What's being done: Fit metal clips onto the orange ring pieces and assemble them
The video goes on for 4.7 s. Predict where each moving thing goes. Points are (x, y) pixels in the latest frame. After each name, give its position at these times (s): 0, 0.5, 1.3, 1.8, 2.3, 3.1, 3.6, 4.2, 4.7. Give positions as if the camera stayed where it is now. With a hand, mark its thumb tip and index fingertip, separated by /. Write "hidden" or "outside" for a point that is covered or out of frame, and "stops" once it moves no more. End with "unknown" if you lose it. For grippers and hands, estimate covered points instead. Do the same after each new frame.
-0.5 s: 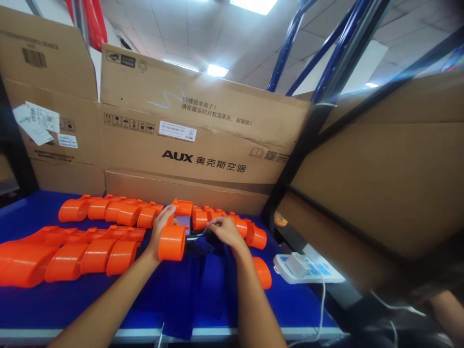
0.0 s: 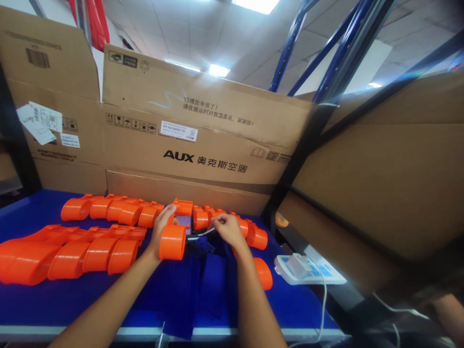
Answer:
silver metal strip: (206, 232) (207, 210) (203, 206) (203, 206) (200, 207) (192, 205) (184, 202) stops
right hand: (213, 218)/(214, 226) (213, 207)/(211, 209) (211, 207)/(209, 208) (210, 208)/(208, 209) (206, 209)/(204, 211) (214, 214)/(206, 207) (216, 224)/(219, 223) (209, 234)/(213, 227) (212, 235)/(212, 226)

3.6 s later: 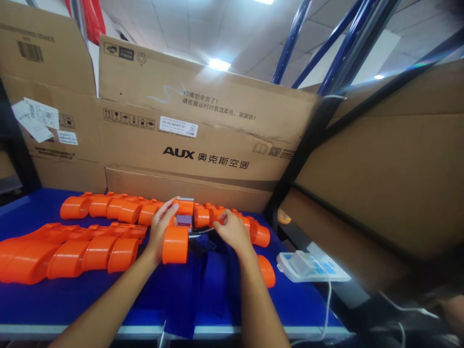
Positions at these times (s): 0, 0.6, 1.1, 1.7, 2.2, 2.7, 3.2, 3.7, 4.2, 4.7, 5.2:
orange plastic ring piece: (177, 238) (177, 238) (178, 238) (180, 241) (185, 242) (183, 243) (183, 244) (184, 244) (183, 244) (184, 245) (189, 248)
silver metal strip: (185, 199) (186, 199) (186, 199) (189, 201) (192, 202) (191, 202) (192, 203) (192, 203) (192, 202) (193, 203) (197, 204)
black clip: hidden hidden hidden hidden hidden hidden hidden hidden hidden (217, 208) (199, 212)
left hand: (178, 205)/(179, 198) (178, 205)/(179, 199) (178, 205)/(179, 199) (180, 207)/(181, 199) (186, 209)/(185, 201) (185, 209)/(184, 201) (185, 210)/(184, 201) (185, 209)/(185, 200) (185, 209)/(185, 201) (186, 210)/(185, 200) (194, 217)/(191, 203)
right hand: (218, 222)/(220, 221) (210, 232)/(214, 225) (213, 233)/(214, 224) (215, 214)/(216, 211) (209, 209)/(207, 214) (227, 212)/(224, 217) (234, 236)/(226, 230) (233, 239)/(232, 234) (232, 241)/(229, 236) (218, 212)/(218, 206) (207, 216)/(203, 207)

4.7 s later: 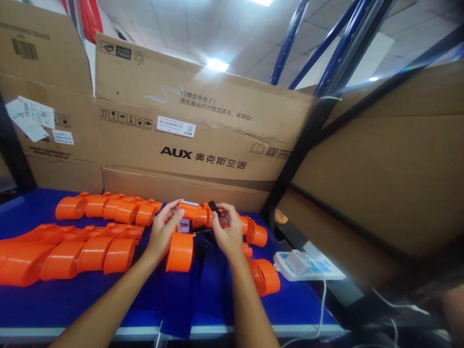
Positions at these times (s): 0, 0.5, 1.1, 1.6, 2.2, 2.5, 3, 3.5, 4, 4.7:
black clip: (214, 208) (196, 212) (190, 211) (187, 210) (186, 209) (186, 210) (186, 209) (188, 210) stops
left hand: (183, 210)/(183, 200) (192, 217)/(189, 203) (190, 218)/(188, 205) (188, 216)/(185, 206) (187, 216)/(184, 206) (188, 217)/(185, 206) stops
right hand: (215, 212)/(216, 206) (204, 216)/(200, 207) (219, 211)/(214, 201) (216, 227)/(214, 229) (202, 234)/(204, 236) (204, 232)/(205, 235) (202, 233)/(203, 236) (211, 211)/(212, 206) (203, 216)/(205, 213) (201, 223)/(202, 226)

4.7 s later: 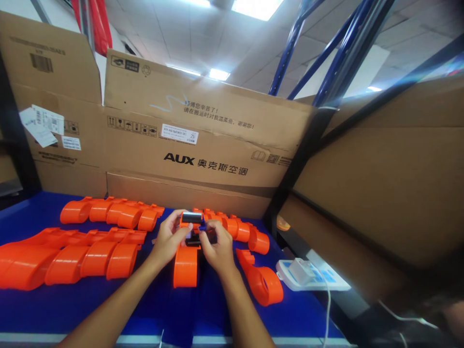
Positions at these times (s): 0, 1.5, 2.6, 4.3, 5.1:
orange plastic ring piece: (186, 258) (186, 269) (169, 249) (185, 240) (200, 238)
blue plastic flap: (204, 229) (206, 230) (161, 208) (167, 209) (199, 221)
left hand: (193, 223)/(190, 212) (199, 228)/(197, 209) (162, 204)/(183, 200) (169, 212)/(172, 202) (189, 225)/(186, 209)
right hand: (202, 230)/(204, 232) (214, 221)/(206, 211) (189, 258)/(189, 255) (206, 225)/(205, 216) (206, 230)/(206, 217)

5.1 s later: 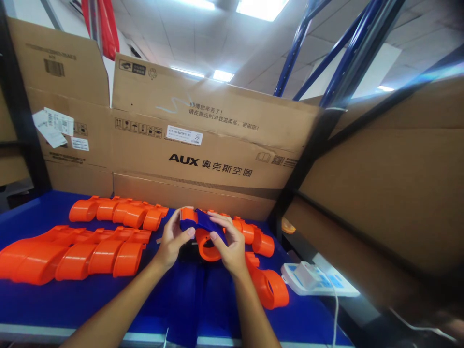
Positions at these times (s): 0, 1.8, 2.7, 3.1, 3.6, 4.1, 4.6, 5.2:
orange plastic ring piece: (204, 239) (224, 222) (176, 217) stops
orange plastic ring piece: (154, 218) (154, 218) (154, 218) (154, 218) (157, 208) (200, 258) (204, 255) (185, 248)
black clip: hidden (230, 191) hidden hidden (176, 207) stops
blue plastic flap: (204, 221) (234, 206) hidden hidden hidden hidden hidden hidden
left hand: (193, 226)/(191, 210) (212, 251)/(217, 217) (166, 225)/(183, 207) (159, 229)/(176, 203) (152, 217)/(165, 198) (191, 279)/(216, 263) (207, 228)/(209, 220) unknown
right hand: (211, 231)/(210, 218) (236, 218)/(218, 208) (251, 217)/(224, 220) (252, 217)/(225, 220) (250, 217)/(225, 221) (216, 218)/(212, 225) (220, 216)/(210, 218) (218, 240)/(217, 239)

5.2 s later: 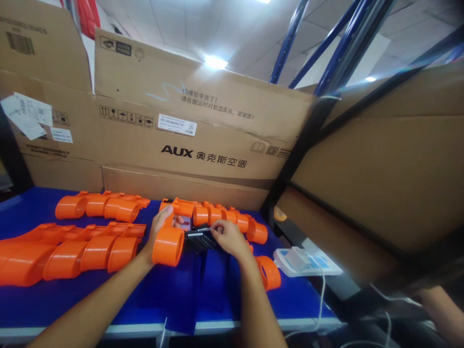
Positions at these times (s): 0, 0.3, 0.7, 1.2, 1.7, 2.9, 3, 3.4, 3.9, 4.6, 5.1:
orange plastic ring piece: (181, 241) (172, 238) (185, 249) (185, 249) (182, 249) (183, 248) (183, 248) (181, 247) (187, 252) (189, 256) (181, 247)
silver metal strip: (204, 230) (212, 218) (209, 208) (210, 210) (211, 209) (192, 207) (192, 206) (190, 205) (193, 208) (195, 210) (187, 202)
black clip: hidden hidden hidden hidden hidden hidden hidden (210, 235) (209, 217) (197, 215) (188, 207)
right hand: (214, 231)/(213, 230) (217, 215)/(218, 217) (216, 210)/(215, 210) (218, 210)/(216, 211) (217, 212)/(216, 212) (208, 225)/(204, 221) (208, 226)/(205, 223) (207, 235)/(208, 234) (207, 220)/(208, 208) (202, 221)/(200, 207) (205, 222)/(197, 213)

